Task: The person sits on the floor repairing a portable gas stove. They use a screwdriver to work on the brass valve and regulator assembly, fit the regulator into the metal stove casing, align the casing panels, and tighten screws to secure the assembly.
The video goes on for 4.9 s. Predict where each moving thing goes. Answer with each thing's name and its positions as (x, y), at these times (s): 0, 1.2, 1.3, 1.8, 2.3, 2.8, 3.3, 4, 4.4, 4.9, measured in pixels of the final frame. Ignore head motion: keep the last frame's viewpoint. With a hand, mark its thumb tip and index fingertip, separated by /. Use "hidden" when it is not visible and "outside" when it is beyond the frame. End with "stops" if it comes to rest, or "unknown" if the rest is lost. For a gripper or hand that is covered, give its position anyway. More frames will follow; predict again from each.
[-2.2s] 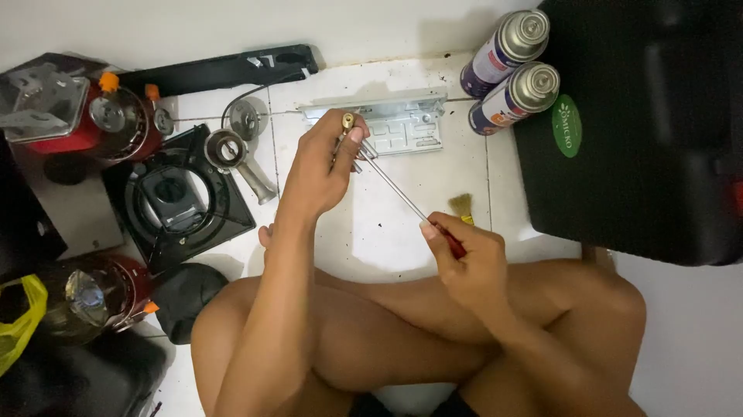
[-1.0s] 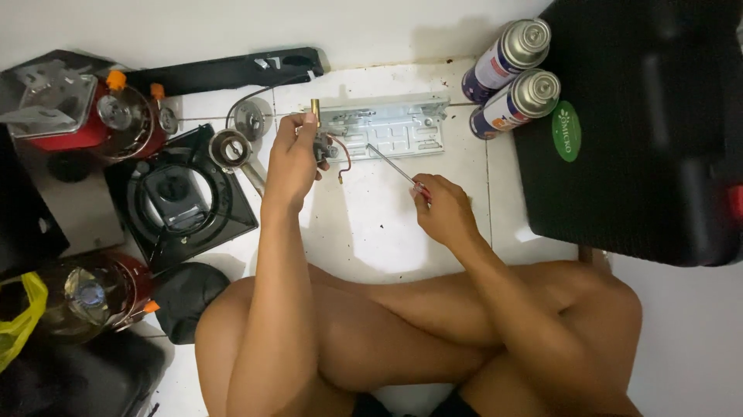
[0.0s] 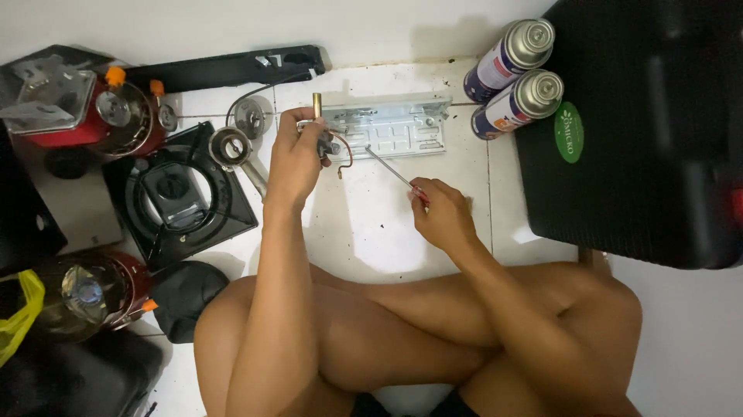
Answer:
red-handled screwdriver: (405, 181) (410, 172) (407, 174) (409, 171) (432, 180) (423, 187) (429, 185) (417, 185) stops
gas valve regulator assembly with brass stem and copper tube: (325, 142) (328, 142) (329, 142) (327, 144) (350, 163) (349, 158) (352, 157) stops
left hand: (316, 120)/(318, 114) (322, 121)/(324, 121) (322, 121)/(324, 120) (320, 121)/(322, 120) (363, 149)/(360, 144) (365, 136)/(365, 132) (365, 129)/(366, 132) (360, 125)/(361, 127) (361, 125)/(364, 127) (356, 120)/(360, 125)
right hand: (416, 198)/(414, 184) (419, 190)/(418, 176) (416, 192)/(416, 177) (419, 190)/(418, 176) (448, 206)/(441, 193) (442, 210)/(434, 196) (443, 205)/(438, 193) (434, 207)/(428, 195) stops

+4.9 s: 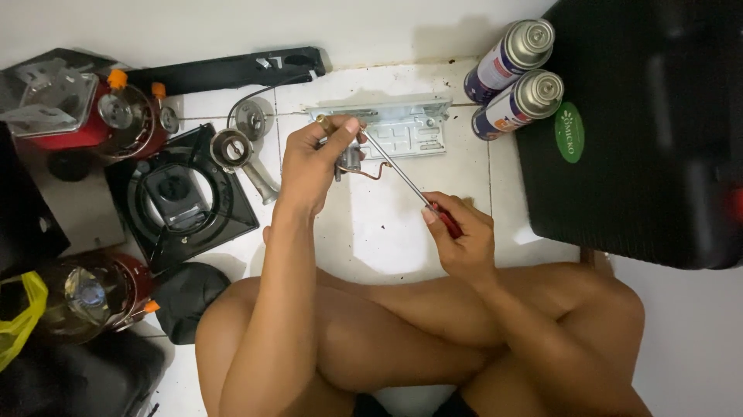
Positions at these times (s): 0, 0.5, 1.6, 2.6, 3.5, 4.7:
red-handled screwdriver: (413, 188) (415, 185) (473, 205) (449, 209) (440, 199) (425, 200)
gas valve regulator assembly with brass stem and copper tube: (347, 154) (347, 153) (367, 135) stops
left hand: (354, 122)/(358, 128) (355, 121)/(359, 126) (372, 158)/(376, 109) (373, 153)/(375, 109) (364, 152)/(369, 109) (358, 151)/(368, 113)
right hand: (429, 210)/(424, 198) (430, 208)/(426, 195) (502, 244)/(513, 219) (469, 233)/(476, 220) (455, 220)/(464, 209) (445, 219)/(448, 217)

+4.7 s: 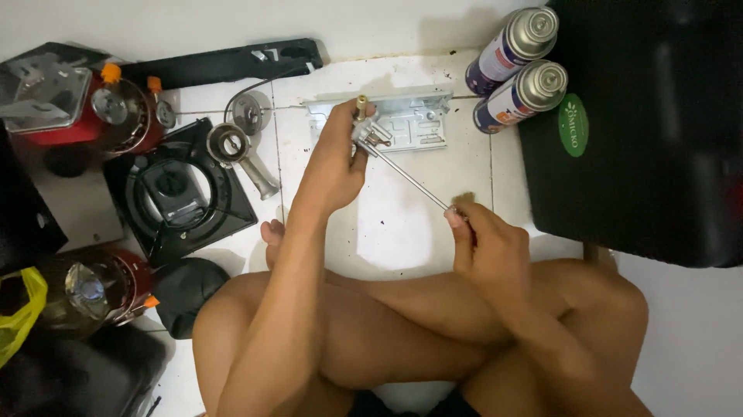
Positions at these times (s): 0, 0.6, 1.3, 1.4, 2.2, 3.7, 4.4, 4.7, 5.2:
red-handled screwdriver: (428, 195) (426, 202) (419, 204) (420, 205) (414, 212) (425, 205) (414, 202) (425, 196) (421, 204)
left hand: (360, 145)/(370, 104) (361, 145)/(373, 104) (360, 150)/(372, 108) (362, 151)/(373, 108) (361, 152)/(378, 112) (364, 154)/(375, 111) (357, 153)/(365, 110) (355, 150)/(363, 108) (361, 161)/(373, 123)
right hand: (450, 213)/(452, 211) (435, 222)/(441, 212) (429, 223)/(427, 216) (430, 224)/(432, 214) (440, 220)/(420, 229) (430, 223)/(438, 214) (426, 222)/(425, 214) (436, 207)/(433, 193) (443, 214)/(432, 226)

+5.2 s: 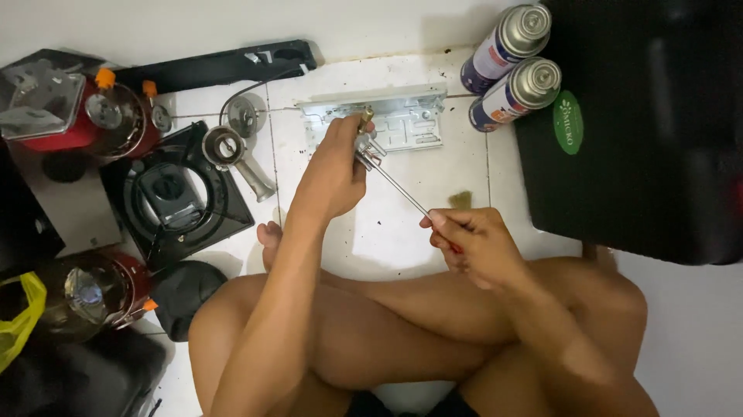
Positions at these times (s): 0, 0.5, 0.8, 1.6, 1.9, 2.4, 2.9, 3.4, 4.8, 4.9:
red-handled screwdriver: (416, 204) (423, 204) (418, 211) (410, 219) (407, 222) (405, 226) (409, 220) (403, 222) (406, 221) (404, 215)
gas valve regulator assembly with brass stem and copper tube: (367, 142) (364, 131) (358, 133) (351, 147) (348, 146) (354, 148) (348, 144) (352, 147) (353, 148) (345, 143)
left hand: (355, 162)/(367, 123) (356, 141)/(365, 88) (354, 139)/(358, 99) (358, 120)/(361, 130) (298, 108)/(360, 131) (326, 110)/(360, 151) (307, 106)/(357, 130) (326, 112)/(353, 156) (326, 115)/(367, 138) (314, 110)/(360, 134)
right hand: (438, 213)/(427, 225) (440, 241)/(444, 217) (432, 236)/(430, 218) (420, 240)/(427, 222) (415, 247)/(424, 238) (421, 248)/(416, 268) (420, 244)/(421, 226) (420, 242)/(412, 256) (426, 238)/(420, 229) (421, 240)/(423, 222)

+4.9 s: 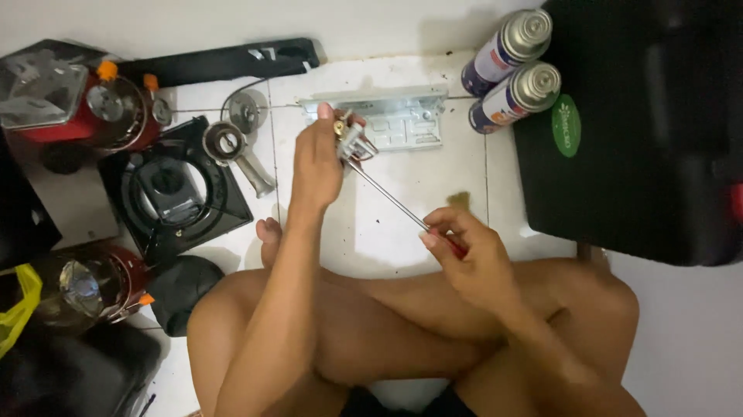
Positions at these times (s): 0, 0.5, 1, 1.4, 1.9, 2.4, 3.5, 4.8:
left hand: (322, 107)/(367, 131) (331, 113)/(367, 143) (307, 105)/(362, 127) (313, 105)/(359, 127) (336, 112)/(364, 151) (327, 108)/(359, 140) (333, 109)/(353, 145) (329, 114)/(352, 159)
right hand: (426, 238)/(427, 220) (419, 233)/(409, 228) (431, 220)/(412, 239) (421, 237)/(426, 243) (419, 240)/(413, 224) (419, 229)/(416, 211) (412, 233)/(399, 229) (405, 239)/(401, 237)

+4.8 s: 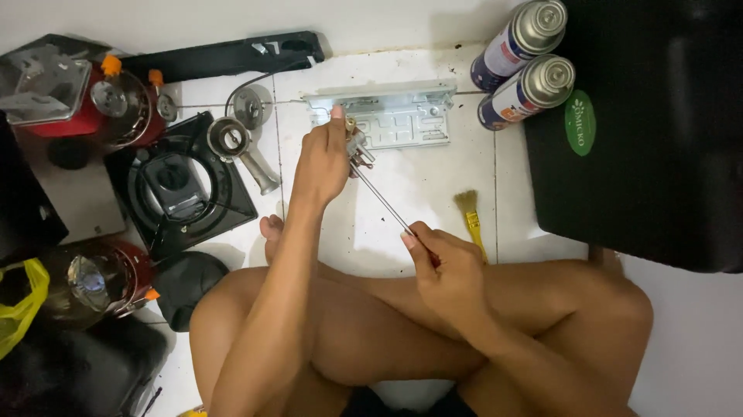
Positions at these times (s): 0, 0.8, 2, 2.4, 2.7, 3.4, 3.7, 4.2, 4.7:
red-handled screwdriver: (398, 218) (437, 198) (416, 192) stops
gas valve regulator assembly with brass stem and copper tube: (355, 142) (330, 121) (399, 168) (403, 166) (402, 164) (382, 155) (389, 156) (405, 171) (397, 165)
left hand: (329, 107)/(353, 154) (271, 84)/(351, 88) (408, 203)/(417, 107) (401, 205)/(416, 109) (400, 203)/(412, 103) (380, 192)/(403, 103) (384, 191)/(405, 111) (381, 185)/(427, 152) (407, 190)/(410, 110)
right hand: (406, 236)/(403, 234) (454, 220)/(451, 207) (440, 199)/(447, 184) (439, 206)/(446, 189) (424, 220)/(421, 196) (458, 181)/(454, 160) (431, 205)/(463, 141) (441, 185)/(438, 178) (431, 184)/(429, 181)

